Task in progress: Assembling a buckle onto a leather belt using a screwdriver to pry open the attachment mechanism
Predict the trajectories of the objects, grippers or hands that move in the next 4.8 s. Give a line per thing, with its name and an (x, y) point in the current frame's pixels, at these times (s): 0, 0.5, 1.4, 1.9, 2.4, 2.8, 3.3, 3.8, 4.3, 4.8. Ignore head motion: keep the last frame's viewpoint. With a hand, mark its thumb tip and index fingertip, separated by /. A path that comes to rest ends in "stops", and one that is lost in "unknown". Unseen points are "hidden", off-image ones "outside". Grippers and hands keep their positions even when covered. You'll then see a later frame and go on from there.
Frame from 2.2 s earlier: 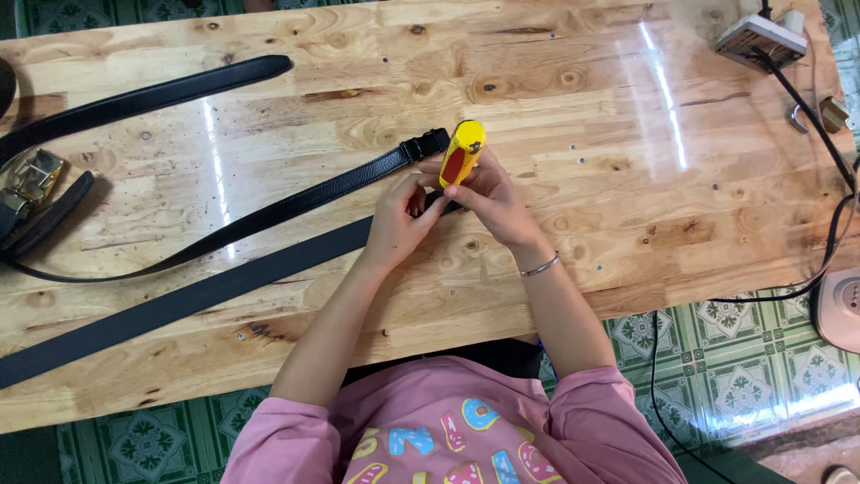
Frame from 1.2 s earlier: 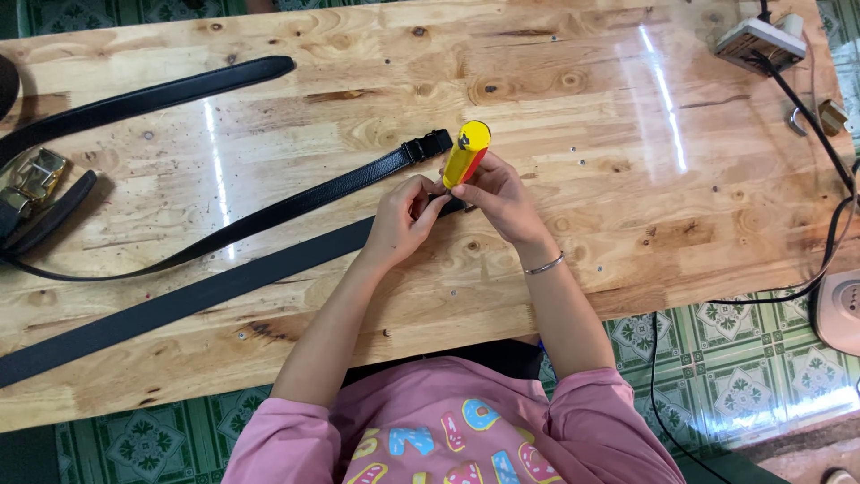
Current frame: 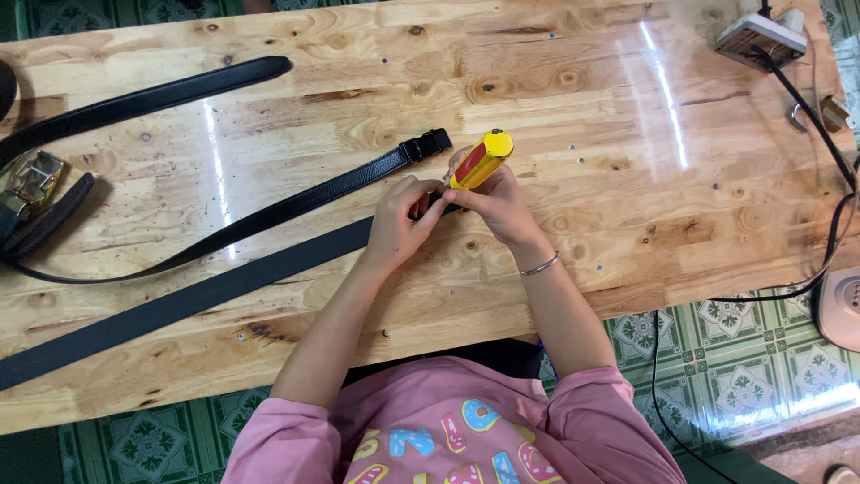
yellow and red screwdriver: (473, 167) (468, 159) (462, 150) (456, 155) (456, 160) (452, 156) (469, 169) (478, 165) (470, 157) (449, 153)
right hand: (438, 199)/(450, 168) (443, 192)/(453, 162) (449, 182)/(459, 141) (446, 187)/(455, 155) (444, 193)/(453, 155) (445, 188)/(460, 162) (437, 200)/(446, 164) (449, 188)/(463, 162) (443, 193)/(458, 160) (441, 186)/(464, 164)

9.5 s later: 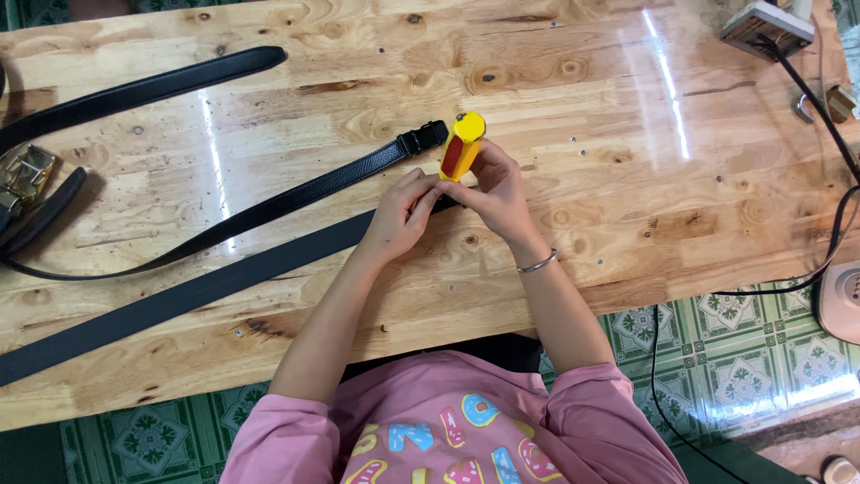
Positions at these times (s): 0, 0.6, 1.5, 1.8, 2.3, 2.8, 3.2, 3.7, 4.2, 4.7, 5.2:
yellow and red screwdriver: (457, 155) (468, 170) (456, 144) (480, 138) (502, 151) (502, 182) (498, 182) (514, 160) (520, 151) stops
black clamp belt buckle: (423, 137) (423, 137) (423, 137) (423, 137) (423, 137) (425, 141) (429, 151) (433, 160) (439, 160) (435, 158) (434, 155)
left hand: (439, 185)/(454, 182) (442, 188)/(441, 181) (443, 183)/(444, 171) (403, 158)/(407, 166) (363, 148)/(388, 170) (407, 170)/(390, 125) (411, 168)/(408, 143) (419, 172)/(409, 146) (426, 176)/(418, 155) stops
right hand: (436, 188)/(452, 153) (432, 195)/(449, 166) (438, 183)/(460, 148) (450, 168)/(466, 136) (463, 156)/(470, 147) (474, 151)/(477, 149) (477, 153)/(471, 160) (506, 133)/(493, 148) (517, 123)/(500, 141) stops

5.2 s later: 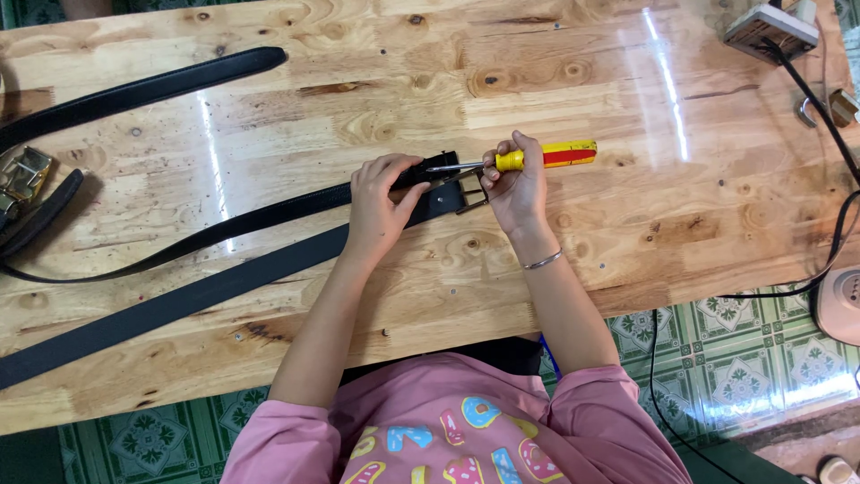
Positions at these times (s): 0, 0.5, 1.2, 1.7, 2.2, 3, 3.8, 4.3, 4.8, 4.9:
yellow and red screwdriver: (520, 159) (519, 158) (519, 158) (516, 159) (476, 176) (533, 155) (514, 186) (526, 172) stops
black clamp belt buckle: (438, 165) (438, 166) (438, 163) (437, 164) (441, 169) (441, 170) (445, 169) (460, 150) (476, 133) (468, 135)
left hand: (425, 180)/(420, 159) (425, 179)/(421, 159) (426, 180)/(420, 160) (426, 180)/(418, 158) (431, 184)/(425, 165) (434, 184)/(405, 174) (426, 184)/(417, 163) (415, 176)/(409, 160) (413, 173)/(413, 155) (409, 176)/(420, 155)
right hand: (517, 132)/(502, 149) (513, 132)/(502, 149) (513, 132)/(502, 149) (510, 133)/(501, 150) (474, 145)/(467, 172) (535, 130)/(524, 142) (491, 162)/(484, 178) (511, 143)/(500, 159) (504, 146)/(495, 157) (515, 144)/(502, 155)

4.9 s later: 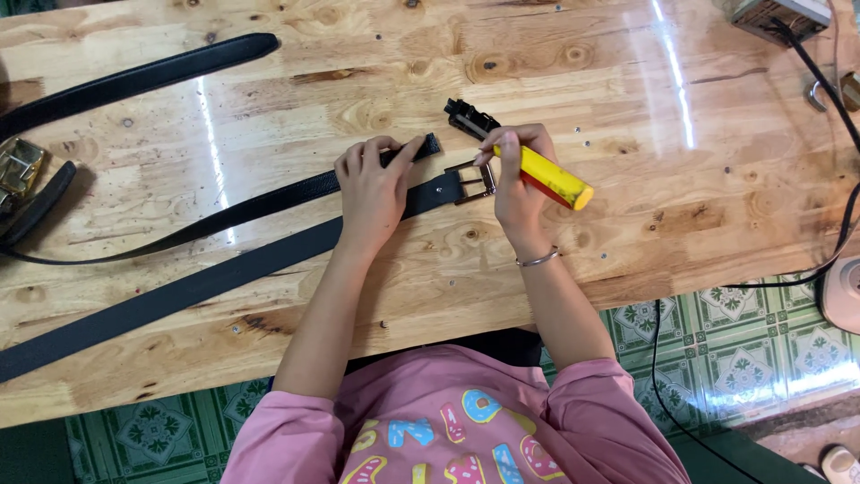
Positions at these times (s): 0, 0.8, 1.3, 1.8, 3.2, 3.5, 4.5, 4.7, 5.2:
yellow and red screwdriver: (527, 161) (523, 178) (521, 178) (518, 187) (479, 151) (478, 143) (469, 145) (478, 148) (489, 155)
left hand: (406, 163)/(417, 142) (404, 175)/(423, 152) (414, 165)/(426, 147) (412, 163)/(421, 161) (439, 209)/(419, 181) (439, 209)/(420, 180) (441, 182)/(448, 174) (444, 182)/(451, 174) (455, 196)/(454, 163)
right hand: (512, 128)/(499, 140) (510, 154)/(489, 169) (508, 153)/(488, 169) (503, 161)/(485, 172) (440, 171)/(480, 125) (445, 171)/(470, 127) (483, 165)/(485, 124) (480, 181)/(500, 129) (496, 164)/(504, 136)

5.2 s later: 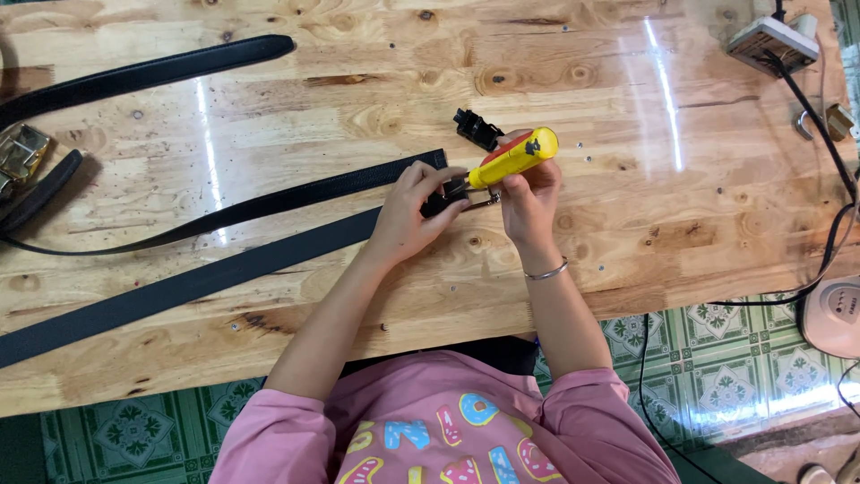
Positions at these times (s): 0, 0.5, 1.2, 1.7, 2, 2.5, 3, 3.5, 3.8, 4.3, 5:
yellow and red screwdriver: (501, 164) (496, 180) (458, 170) (487, 160) (483, 154) (501, 155) (513, 164) (487, 146) (495, 160) (497, 145) (495, 148)
left hand: (466, 202)/(467, 170) (454, 196)/(465, 187) (447, 199)/(439, 193) (449, 218)/(446, 160) (452, 216)/(450, 164) (459, 213)/(457, 163) (466, 210)/(459, 162) (453, 214)/(442, 171) (452, 216)/(448, 166) (453, 215)/(451, 166) (447, 204)/(444, 191)
right hand: (508, 173)/(516, 147) (531, 182)/(487, 153) (433, 192)/(457, 173) (452, 180)/(481, 151) (460, 177)/(483, 142) (467, 168)/(520, 134) (465, 170)/(497, 146) (463, 176)/(485, 142) (452, 183)/(492, 146) (472, 170)/(486, 135) (464, 177)/(489, 135)

